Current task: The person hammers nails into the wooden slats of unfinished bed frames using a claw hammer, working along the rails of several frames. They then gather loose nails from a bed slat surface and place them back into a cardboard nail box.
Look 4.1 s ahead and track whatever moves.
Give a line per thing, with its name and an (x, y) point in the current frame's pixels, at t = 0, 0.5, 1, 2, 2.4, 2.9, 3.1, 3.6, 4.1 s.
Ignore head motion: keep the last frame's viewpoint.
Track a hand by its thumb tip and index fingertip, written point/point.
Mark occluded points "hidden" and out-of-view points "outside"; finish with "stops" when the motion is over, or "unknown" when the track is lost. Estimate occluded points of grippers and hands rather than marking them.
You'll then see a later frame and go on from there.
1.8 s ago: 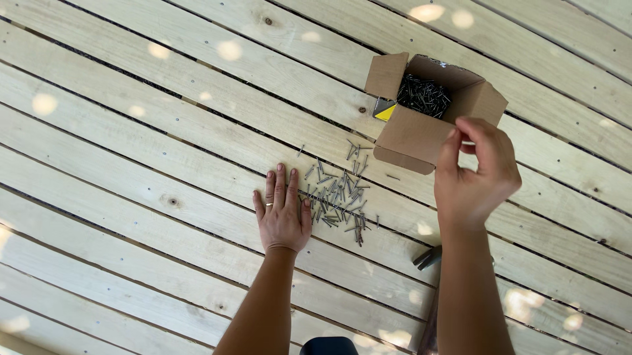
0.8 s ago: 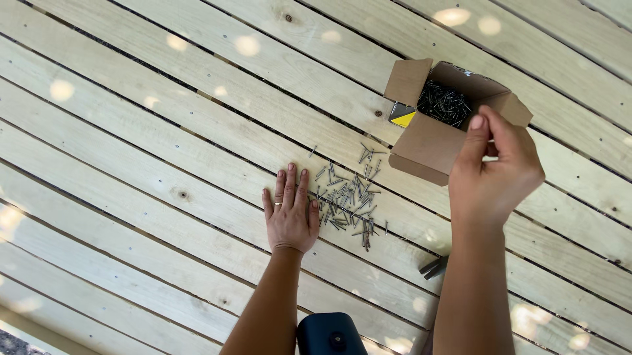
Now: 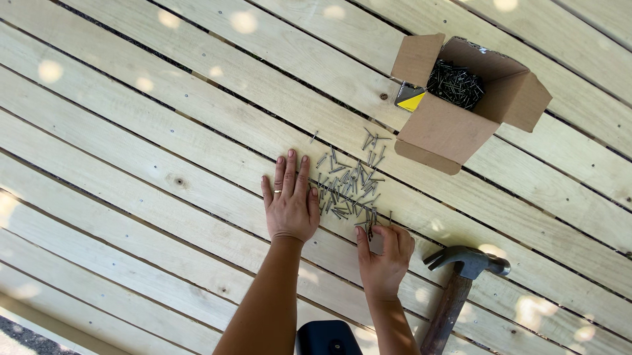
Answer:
small brown twig: (370, 233) (304, 283) stops
small bunch of steel nails: hidden hidden (369, 215) (405, 215) (459, 95) hidden hidden hidden hidden
small bunch of steel nails: hidden hidden hidden hidden hidden (380, 217) (380, 217) (381, 218) (420, 189)
right hand: (361, 229)/(375, 229) (360, 239)/(382, 227) (364, 220)/(372, 206) (402, 217)/(409, 211) (466, 99)/(468, 89) (381, 223)/(398, 210) (363, 231)/(383, 216) (386, 214)/(390, 214) (420, 182)/(422, 174)

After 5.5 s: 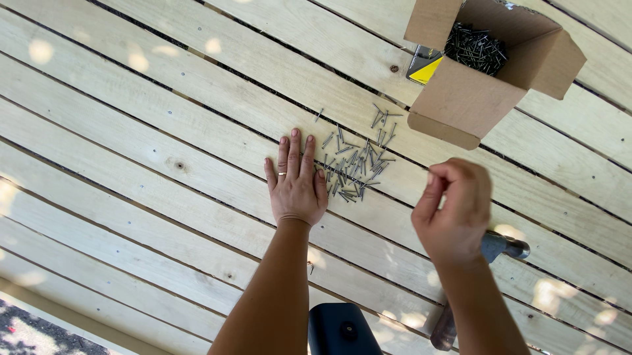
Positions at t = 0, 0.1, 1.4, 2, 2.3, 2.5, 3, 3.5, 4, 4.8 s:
open cardboard nail box: (484, 67) (484, 67) (484, 67) (484, 67) (484, 67) (484, 67) (484, 67) (473, 109) (492, 236) (478, 246)
steel nail: (430, 177) (509, 129) hidden hidden hidden hidden hidden hidden hidden hidden
small bunch of steel nails: hidden hidden (355, 195) (363, 210) (362, 214) (353, 223) (381, 242) hidden hidden hidden
left hand: (318, 170)/(310, 135) (318, 171)/(310, 137) (318, 173)/(308, 138) (326, 176)/(318, 141) (358, 121)/(378, 97) (351, 137)/(371, 109) (352, 140)/(372, 113) (354, 141)/(374, 115) (355, 140)/(376, 112) (349, 144)/(371, 125)
right hand: (440, 168)/(440, 167) (516, 130)/(515, 125) (347, 199)/(363, 193) (358, 212)/(371, 209) (354, 219)/(368, 216) (350, 226)/(358, 226) (385, 235)/(388, 235) (459, 155)/(478, 121) (462, 228)/(473, 225) (359, 197)/(369, 187)

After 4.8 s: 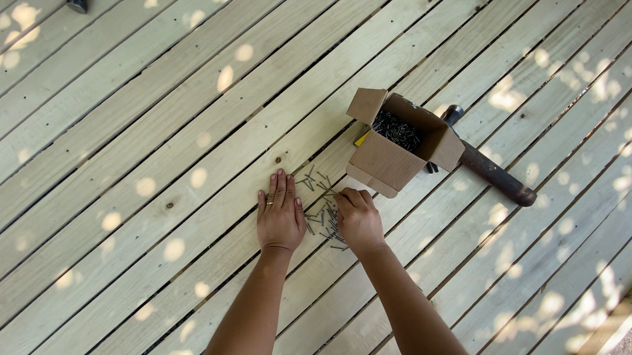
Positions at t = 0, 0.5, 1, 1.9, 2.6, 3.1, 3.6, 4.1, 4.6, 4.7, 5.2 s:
small bunch of steel nails: (334, 195) (335, 200) (366, 119) hidden hidden hidden hidden hidden hidden hidden hidden
small bunch of steel nails: hidden hidden (314, 178) (307, 182) (409, 112) hidden hidden hidden hidden hidden hidden
small bunch of steel nails: hidden hidden hidden hidden hidden hidden (327, 210) (335, 209) (403, 114) (398, 117) hidden
right hand: (342, 208)/(337, 197) (344, 200)/(340, 194) (369, 130)/(362, 123) (313, 184)/(307, 179) (416, 103)/(417, 97) (321, 199)/(317, 180) (340, 215)/(327, 205) (331, 206)/(327, 201) (405, 116)/(406, 105) (405, 118)/(406, 105) (334, 235)/(340, 210)

